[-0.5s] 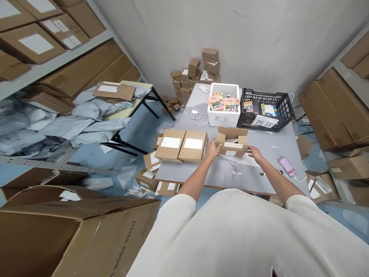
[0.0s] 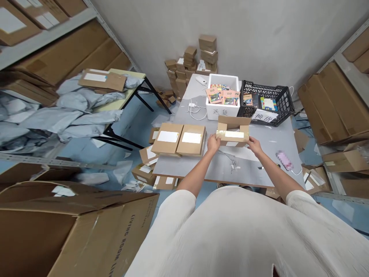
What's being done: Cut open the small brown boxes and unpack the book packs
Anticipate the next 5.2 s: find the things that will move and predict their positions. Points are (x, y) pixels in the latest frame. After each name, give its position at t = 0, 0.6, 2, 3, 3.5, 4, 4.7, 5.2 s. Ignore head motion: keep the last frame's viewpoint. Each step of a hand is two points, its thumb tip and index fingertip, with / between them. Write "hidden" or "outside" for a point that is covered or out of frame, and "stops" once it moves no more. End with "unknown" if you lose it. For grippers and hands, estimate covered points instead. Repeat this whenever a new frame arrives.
small brown cardboard box: (233, 132) (248, 136) (102, 159) hidden hidden hidden hidden hidden
small brown cardboard box: (191, 140) (191, 140) hidden (197, 141) (197, 141) (217, 144) (239, 147) (237, 148)
left hand: (219, 138)/(219, 136) (233, 144)/(232, 141) (100, 182)/(73, 179) (173, 156)/(173, 147) (186, 157)/(186, 149) (206, 158)/(207, 152) (232, 160)/(232, 154) (226, 154)/(222, 145)
right hand: (246, 140)/(245, 138) (261, 146)/(262, 142) (131, 164)/(133, 146) (198, 151)/(198, 147) (202, 155)/(202, 150) (222, 157)/(222, 155) (242, 161)/(242, 158) (246, 152)/(246, 148)

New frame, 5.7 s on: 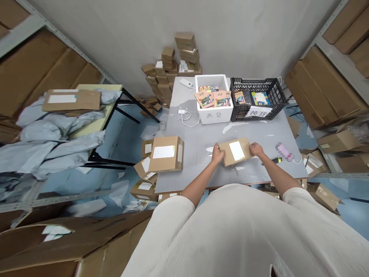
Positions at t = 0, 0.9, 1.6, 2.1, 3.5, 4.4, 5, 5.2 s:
small brown cardboard box: (236, 152) (241, 151) (241, 153) (242, 157) (242, 148) (239, 148) (239, 143) (244, 144)
left hand: (224, 152)/(218, 142) (230, 151)/(223, 143) (232, 155)/(226, 149) (232, 157)/(226, 149) (230, 148)/(224, 147) (239, 149)/(238, 143) (235, 147)/(233, 140) (239, 148)/(240, 142)
right hand: (249, 146)/(250, 144) (254, 146)/(255, 148) (254, 150)/(254, 152) (257, 152)/(258, 146) (258, 146)/(256, 144) (255, 144)/(250, 148) (243, 145)/(247, 136) (250, 145)/(252, 137)

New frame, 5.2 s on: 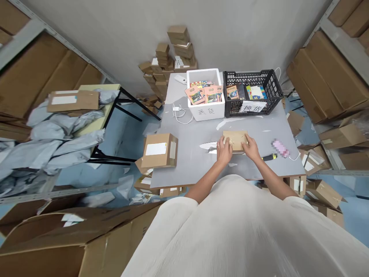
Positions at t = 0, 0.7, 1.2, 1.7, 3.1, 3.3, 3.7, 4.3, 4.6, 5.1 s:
small brown cardboard box: (235, 141) (218, 142) (220, 144) (232, 145) (231, 143) (231, 144) (229, 144) stops
black and yellow utility knife: (269, 157) (269, 157) (269, 157) (269, 157) (260, 136) (243, 137) (228, 142) stops
left hand: (230, 145)/(230, 138) (221, 144)/(221, 136) (211, 149)/(209, 142) (226, 151)/(226, 146) (229, 157)/(227, 147) (228, 156)/(227, 147) (226, 157)/(228, 147) stops
right hand: (241, 142)/(244, 134) (229, 144)/(227, 142) (231, 148)/(231, 142) (252, 151)/(249, 147) (260, 139)/(260, 140) (244, 141)/(243, 138) (230, 143)/(229, 142) (228, 142)/(228, 142) (228, 142)/(228, 142) (232, 142)/(232, 142)

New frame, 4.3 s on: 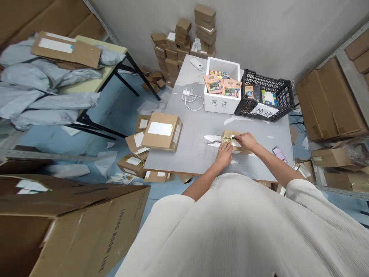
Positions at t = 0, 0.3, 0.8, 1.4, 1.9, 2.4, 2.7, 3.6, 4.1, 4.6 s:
black and yellow utility knife: (234, 138) (233, 138) (235, 138) (241, 140) (262, 146) (266, 148) (265, 149) (260, 147) (266, 154) (266, 160)
left hand: (230, 154)/(233, 146) (229, 154)/(233, 145) (229, 155)/(233, 145) (230, 155)/(232, 145) (232, 154)/(232, 144) (239, 152)/(240, 144) stops
right hand: (237, 140)/(235, 139) (237, 139)/(236, 139) (240, 140)/(238, 140) (245, 143)/(243, 142) (267, 147)/(263, 148) (268, 151)/(265, 150) (266, 152)/(263, 151) (258, 150)/(259, 153) (259, 153)/(260, 155) (260, 157)/(261, 160)

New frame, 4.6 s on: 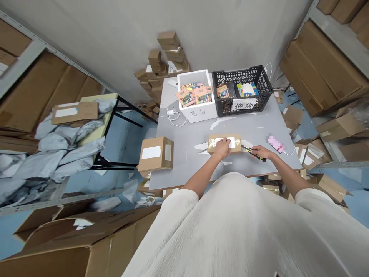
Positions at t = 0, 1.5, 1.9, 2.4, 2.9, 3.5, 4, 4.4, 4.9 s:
small brown cardboard box: (225, 144) (225, 144) (225, 143) (225, 143) (228, 142) (232, 142) (228, 143) (225, 148) (224, 149)
black and yellow utility knife: (254, 153) (247, 145) (256, 139) (233, 134) (237, 135) (247, 138) (245, 136) (245, 141) (245, 144)
left hand: (228, 152)/(230, 143) (228, 144)/(230, 133) (228, 143)/(229, 134) (222, 152)/(222, 145) (224, 151)/(226, 146) (240, 148)/(235, 136) (229, 155)/(236, 141) (231, 155)/(235, 146) (228, 157)/(234, 149)
right hand: (248, 152)/(252, 154) (247, 148)/(246, 143) (258, 143)/(257, 137) (235, 138)/(233, 134) (239, 138)/(239, 136) (245, 141)/(246, 141) (243, 139)/(244, 139) (245, 142)/(247, 146) (247, 146)/(248, 145)

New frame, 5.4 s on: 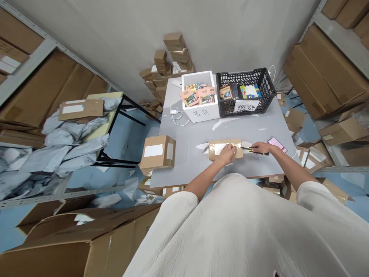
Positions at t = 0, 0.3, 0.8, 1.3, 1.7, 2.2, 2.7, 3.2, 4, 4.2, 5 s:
small brown cardboard box: (226, 150) (226, 149) (226, 148) (225, 149) (226, 149) (227, 150) (235, 152) (233, 143) stops
black and yellow utility knife: (255, 151) (258, 152) (251, 150) (250, 150) (251, 144) (246, 145) (252, 139) (250, 146) (251, 139) (240, 141) (232, 145)
left hand: (230, 158)/(235, 151) (233, 156)/(237, 146) (231, 148)/(235, 140) (232, 148)/(234, 139) (232, 148)/(234, 140) (223, 160)/(218, 146) (225, 149)/(220, 140) (224, 154)/(219, 142) (222, 148)/(221, 142) (224, 150)/(223, 147) (220, 149)/(220, 143)
right hand: (250, 153)/(254, 154) (253, 151)/(256, 153) (251, 153)/(248, 149) (250, 152)/(248, 147) (251, 148)/(250, 143) (245, 148)/(245, 146) (251, 142)/(252, 141) (248, 148)/(250, 148) (249, 142)/(250, 139) (240, 145)/(240, 141) (231, 146)/(232, 146)

